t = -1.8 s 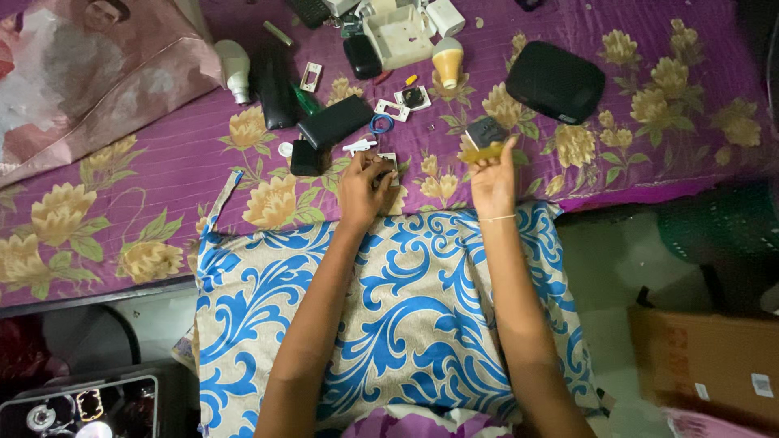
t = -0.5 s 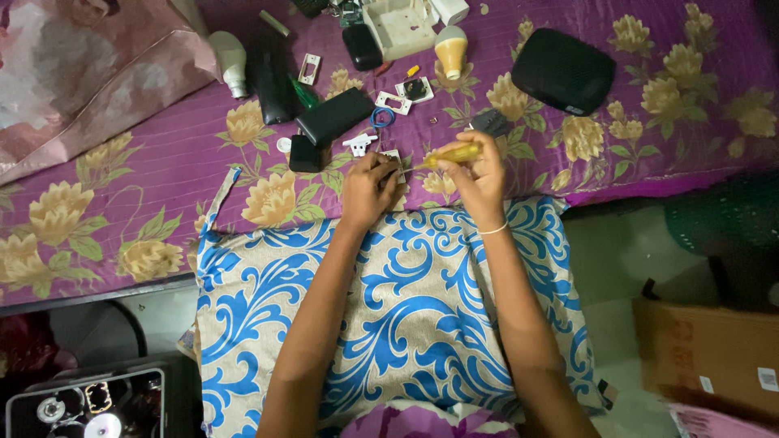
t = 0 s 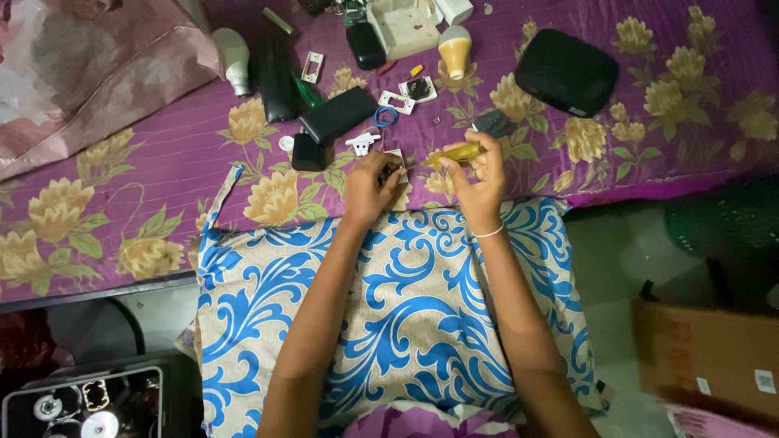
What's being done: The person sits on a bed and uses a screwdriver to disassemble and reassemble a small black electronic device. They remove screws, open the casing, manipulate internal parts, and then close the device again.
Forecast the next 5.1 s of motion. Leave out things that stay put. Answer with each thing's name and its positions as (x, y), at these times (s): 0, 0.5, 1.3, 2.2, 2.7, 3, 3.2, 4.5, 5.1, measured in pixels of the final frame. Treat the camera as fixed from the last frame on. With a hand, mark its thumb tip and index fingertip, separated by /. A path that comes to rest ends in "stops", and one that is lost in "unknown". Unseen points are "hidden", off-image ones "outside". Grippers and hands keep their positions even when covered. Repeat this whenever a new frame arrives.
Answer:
yellow-handled screwdriver: (450, 156) (451, 156) (436, 153) (417, 144) (429, 106) (425, 125) (427, 127) (440, 146) (440, 146)
left hand: (400, 173)/(396, 161) (399, 175)/(401, 165) (406, 177)/(396, 166) (408, 152)/(407, 136) (428, 125)/(435, 86) (424, 140)/(429, 113) (430, 142)/(427, 115) (390, 185)/(386, 160) (391, 183)/(386, 160)
right hand: (442, 161)/(465, 133) (446, 159)/(471, 133) (424, 157)/(443, 128) (414, 141)/(412, 118) (429, 136)/(431, 118) (417, 149)/(424, 139) (416, 151)/(425, 141) (433, 149)/(446, 132) (432, 149)/(441, 135)

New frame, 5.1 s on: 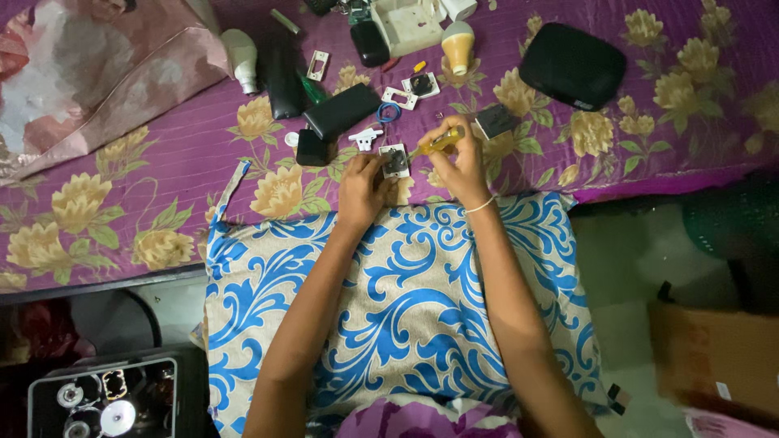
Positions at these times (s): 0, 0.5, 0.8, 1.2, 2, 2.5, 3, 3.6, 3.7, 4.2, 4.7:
yellow-handled screwdriver: (437, 144) (418, 134) (421, 132) hidden hidden hidden (438, 134) stops
left hand: (391, 181)/(386, 159) (414, 150)/(404, 128) (429, 143)/(418, 122) (431, 141)/(418, 126) (426, 135)/(426, 115) (421, 138)/(416, 119) (401, 136)/(397, 125) (393, 128)/(394, 122) (392, 127)/(394, 121) (387, 131)/(387, 127) (402, 127)/(402, 121)
right hand: (430, 147)/(438, 133) (416, 155)/(415, 146) (418, 155)/(419, 145) (412, 151)/(412, 134) (413, 152)/(413, 134) (411, 154)/(412, 139) (430, 142)/(433, 127) (425, 142)/(432, 123) (425, 140)/(437, 123) (422, 140)/(442, 128) (420, 141)/(439, 131)

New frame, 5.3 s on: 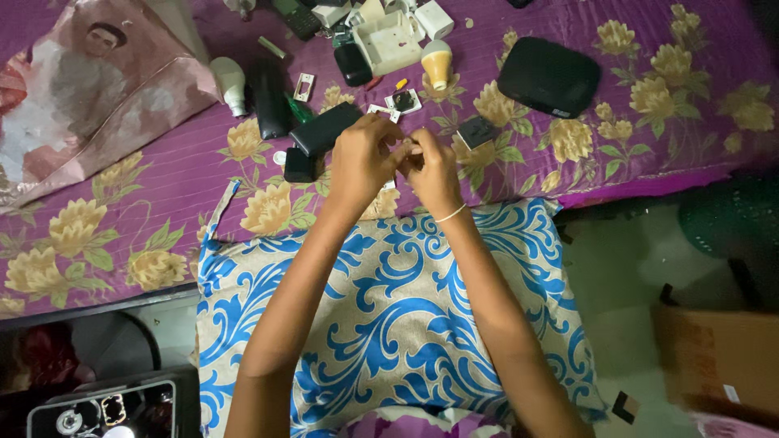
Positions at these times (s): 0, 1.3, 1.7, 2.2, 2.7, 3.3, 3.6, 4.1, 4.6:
yellow-handled screwdriver: (413, 148) hidden hidden hidden hidden hidden hidden (393, 152) (390, 147)
left hand: (414, 149)/(398, 138) (410, 155)/(398, 126) (396, 148)/(398, 132) (400, 150)/(390, 140) (407, 145)/(386, 146) (400, 148)/(387, 140) (400, 157)/(400, 145) (397, 174)/(383, 137) (379, 185)/(377, 169)
right hand: (400, 154)/(409, 142) (396, 168)/(393, 148) (399, 164)/(392, 151) (395, 164)/(395, 150) (394, 163)/(395, 156) (392, 170)/(391, 156) (396, 168)/(393, 154) (397, 164)/(389, 150) (383, 158)/(390, 152)

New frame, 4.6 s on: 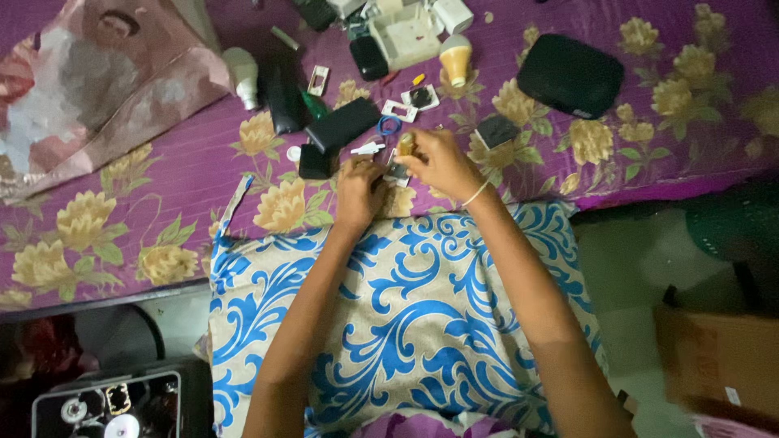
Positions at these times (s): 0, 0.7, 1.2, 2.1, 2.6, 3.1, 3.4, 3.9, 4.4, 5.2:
yellow-handled screwdriver: (404, 147) (444, 149) (443, 179) (419, 194) (417, 195) (407, 186) (410, 196) (412, 194) stops
small black and white switch module: (397, 172) (400, 167) (373, 158) (376, 152) (376, 153) (379, 155) stops
left hand: (388, 185)/(387, 168) (404, 185)/(385, 160) (380, 173)/(384, 156) (379, 170)/(381, 169) (380, 171)/(382, 162) (377, 175)/(378, 155) (378, 176)/(378, 153) (380, 175)/(380, 161) stops
right hand: (396, 159)/(404, 153) (424, 152)/(433, 149) (446, 187)/(443, 171) (417, 198)/(419, 181) (415, 200)/(417, 184) (414, 200)/(415, 180) (408, 204)/(408, 190) (413, 200)/(416, 185) stops

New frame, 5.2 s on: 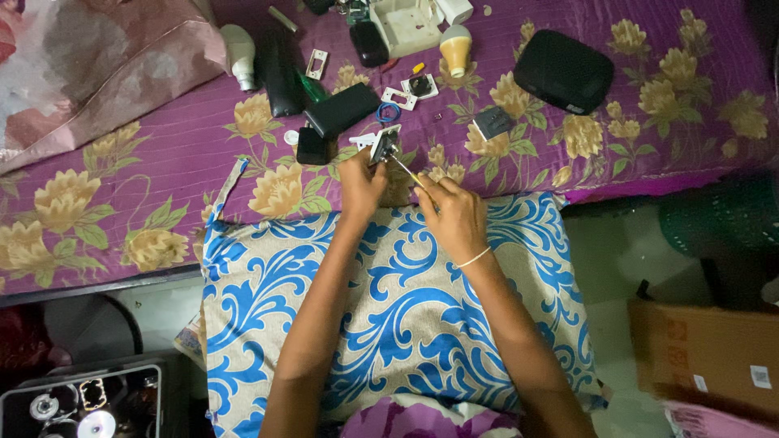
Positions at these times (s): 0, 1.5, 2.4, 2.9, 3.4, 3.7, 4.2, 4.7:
yellow-handled screwdriver: (416, 179) (417, 190) (432, 168) (424, 164) (414, 177) (404, 181) (389, 185) (414, 170)
small black and white switch module: (385, 145) (388, 151) (396, 151) (391, 153) (389, 159) (384, 161) (378, 161) (370, 149)
left hand: (381, 163)/(380, 153) (379, 171)/(387, 160) (389, 169)/(386, 143) (392, 172)/(386, 175) (392, 178)/(382, 183) (388, 183)/(390, 190) (382, 181)/(381, 177) (379, 162)/(377, 167)
right hand: (418, 191)/(421, 174) (419, 193)/(410, 191) (406, 166)/(407, 175) (403, 164)/(408, 171) (400, 172)/(410, 175) (398, 175)/(401, 176) (398, 183)/(393, 176) (418, 186)/(417, 162)

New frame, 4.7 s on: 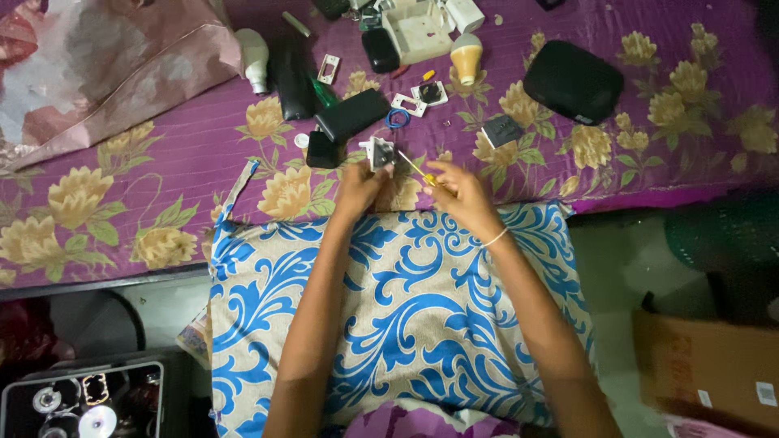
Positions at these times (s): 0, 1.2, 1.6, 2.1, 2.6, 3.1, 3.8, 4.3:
yellow-handled screwdriver: (425, 175) (446, 152) (444, 151) (445, 153) (440, 153) (435, 156) (411, 163) (420, 160)
small black and white switch module: (382, 155) (412, 165) (414, 166) (415, 167) (413, 168) stops
left hand: (391, 167)/(388, 173) (413, 185)/(405, 154) (414, 185)/(406, 155) (414, 185)/(407, 156) (414, 187)/(407, 160) stops
right hand: (428, 192)/(428, 168) (440, 161)/(439, 150) (432, 159)/(436, 149) (431, 159)/(438, 150) (432, 161)/(436, 153) (427, 164)/(444, 161) (415, 166)/(426, 160) (422, 160)/(440, 161)

